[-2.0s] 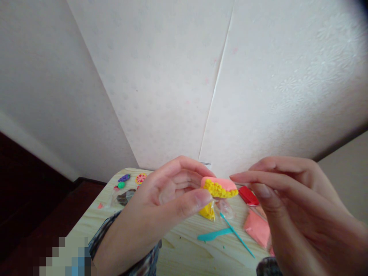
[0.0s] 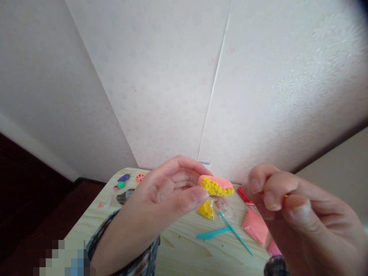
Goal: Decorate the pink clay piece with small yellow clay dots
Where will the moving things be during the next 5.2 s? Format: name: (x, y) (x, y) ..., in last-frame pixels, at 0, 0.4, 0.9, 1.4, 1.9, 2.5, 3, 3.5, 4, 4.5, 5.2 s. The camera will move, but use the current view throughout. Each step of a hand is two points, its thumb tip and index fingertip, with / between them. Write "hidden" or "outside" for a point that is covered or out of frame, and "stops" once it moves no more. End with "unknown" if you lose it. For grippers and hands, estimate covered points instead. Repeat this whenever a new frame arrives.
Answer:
pink clay piece with yellow dots: (216, 185) (215, 184) (214, 184) (214, 184) (213, 183) (213, 183) (219, 188) (229, 195) (227, 200) (230, 198) (214, 180)
small yellow clay dot: (286, 196) (288, 186) (281, 186) (274, 186) (268, 186) (305, 203) hidden hidden hidden hidden hidden
left hand: (217, 186)/(216, 181) (218, 185)/(213, 180) (217, 184)/(213, 180) (214, 184)/(214, 181) (211, 183)/(215, 180) (212, 183)/(215, 179) (218, 189)/(217, 183) (232, 203)/(226, 191) (238, 216)/(228, 195) (232, 204)/(225, 191) (226, 180)/(209, 183)
right hand: (285, 195)/(267, 211) (290, 187)/(274, 210) (290, 183)/(266, 207) (251, 179)/(235, 194) (265, 190)/(251, 197) (325, 204)/(293, 233) (277, 190)/(263, 188) (255, 197)/(246, 192) (236, 207)/(225, 193) (237, 210)/(222, 189) (224, 202)/(212, 170)

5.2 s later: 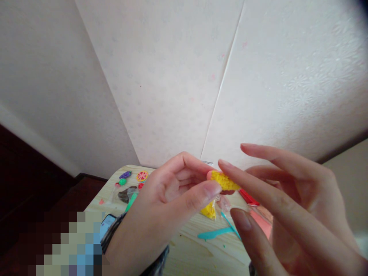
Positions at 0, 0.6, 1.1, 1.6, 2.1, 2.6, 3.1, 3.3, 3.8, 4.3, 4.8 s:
pink clay piece with yellow dots: (224, 181) (224, 181) (221, 179) (228, 188) (232, 189) (228, 187) (228, 187) (227, 187) (226, 186) (227, 186) (224, 187)
small yellow clay dot: hidden hidden hidden hidden hidden (263, 187) (282, 194) (275, 197) (281, 197) (291, 211) (268, 204)
left hand: (238, 181)/(219, 184) (237, 187)/(218, 183) (220, 175)/(214, 178) (222, 184)/(226, 184) (225, 187)/(230, 186) (223, 181)/(224, 183) (224, 179)/(220, 181) (223, 181)/(221, 183) (221, 180)/(222, 182) (224, 180)/(220, 181) (217, 180)/(220, 183)
right hand: (234, 203)/(222, 170) (244, 200)/(233, 185) (238, 195)/(233, 191) (238, 195)/(239, 208) (240, 197)/(241, 211) (258, 182)/(253, 183) (272, 194)/(273, 195) (266, 194)/(267, 193) (264, 198)/(273, 195) (272, 206)/(275, 217) (260, 205)/(263, 210)

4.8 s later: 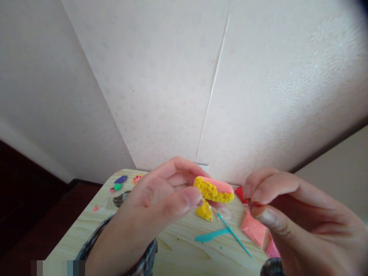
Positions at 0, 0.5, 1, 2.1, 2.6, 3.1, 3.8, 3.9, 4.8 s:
pink clay piece with yellow dots: (214, 189) (227, 196) (232, 201) (230, 203) (230, 200) (233, 202) (230, 198) stops
left hand: (208, 183)/(210, 185) (223, 207)/(222, 188) (230, 213)/(226, 195) (236, 214)/(231, 203) (230, 206)/(230, 194) (233, 208)/(233, 197) (234, 204)/(230, 194) (235, 205)/(231, 196) (220, 198)/(227, 195)
right hand: (250, 206)/(252, 210) (256, 194)/(253, 197) (275, 196)/(257, 197) (238, 219)/(232, 210) (243, 198)/(231, 190) (250, 202)/(236, 191) (247, 197)/(238, 191) (251, 198)/(240, 190) (238, 201)/(231, 204)

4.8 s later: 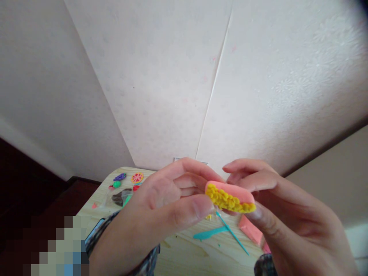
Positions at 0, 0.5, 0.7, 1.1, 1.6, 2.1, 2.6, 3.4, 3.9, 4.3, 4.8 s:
pink clay piece with yellow dots: (230, 197) (227, 194) (226, 193) (223, 191) (223, 191) (221, 189) (222, 188) (220, 189) (210, 168) (219, 176) (222, 178)
left hand: (220, 196)/(227, 193) (221, 193)/(224, 189) (218, 191)/(224, 189) (217, 190)/(219, 188) (219, 190)/(216, 183) (217, 186)/(216, 183) (215, 185)/(216, 185) (215, 185)/(217, 185) (202, 165)/(211, 165) (215, 171)/(216, 171) (219, 175)/(217, 174)
right hand: (238, 199)/(231, 202) (236, 194)/(237, 205) (234, 192)/(236, 203) (241, 188)/(240, 192) (248, 188)/(248, 190) (252, 190)/(251, 195) (265, 192)/(262, 200) (258, 188)/(248, 200) (251, 185)/(243, 191) (251, 186)/(243, 193) (245, 188)/(236, 192)

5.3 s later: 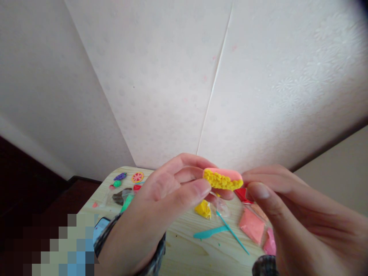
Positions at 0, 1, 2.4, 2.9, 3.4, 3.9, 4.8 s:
pink clay piece with yellow dots: (223, 179) (226, 183) (226, 189) (229, 191) (233, 191) (231, 191) (227, 186)
left hand: (217, 176)/(218, 174) (224, 177)/(221, 178) (231, 188)/(230, 186) (230, 191)/(232, 185) (230, 190)/(232, 186) (230, 191)/(231, 185) (224, 180)/(223, 179)
right hand: (246, 185)/(239, 194) (270, 185)/(268, 205) (240, 202)/(234, 200) (247, 201)/(240, 197) (260, 193)/(247, 186) (244, 191)/(239, 185) (236, 182)/(222, 176)

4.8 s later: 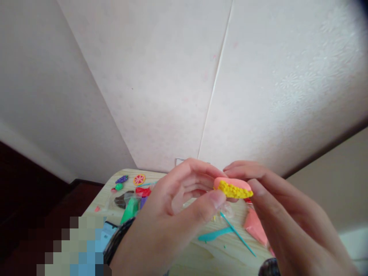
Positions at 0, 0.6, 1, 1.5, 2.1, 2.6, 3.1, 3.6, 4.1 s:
pink clay piece with yellow dots: (233, 188) (231, 186) (231, 186) (228, 182) (228, 183) (229, 183) (231, 185) (236, 190) (238, 193)
left hand: (229, 182)/(229, 181) (229, 183)/(228, 183) (229, 183)/(229, 182) (221, 176)/(222, 178) (222, 180)/(224, 179) (225, 181)/(225, 179) (229, 186)/(226, 181) (234, 190)/(232, 187) (234, 191)/(235, 190)
right hand: (241, 183)/(226, 178) (231, 186)/(228, 194) (234, 186)/(233, 199) (239, 185)/(236, 197) (242, 188)/(238, 191) (248, 186)/(246, 186) (266, 189)/(262, 192) (258, 202)/(255, 203) (247, 201)/(246, 199)

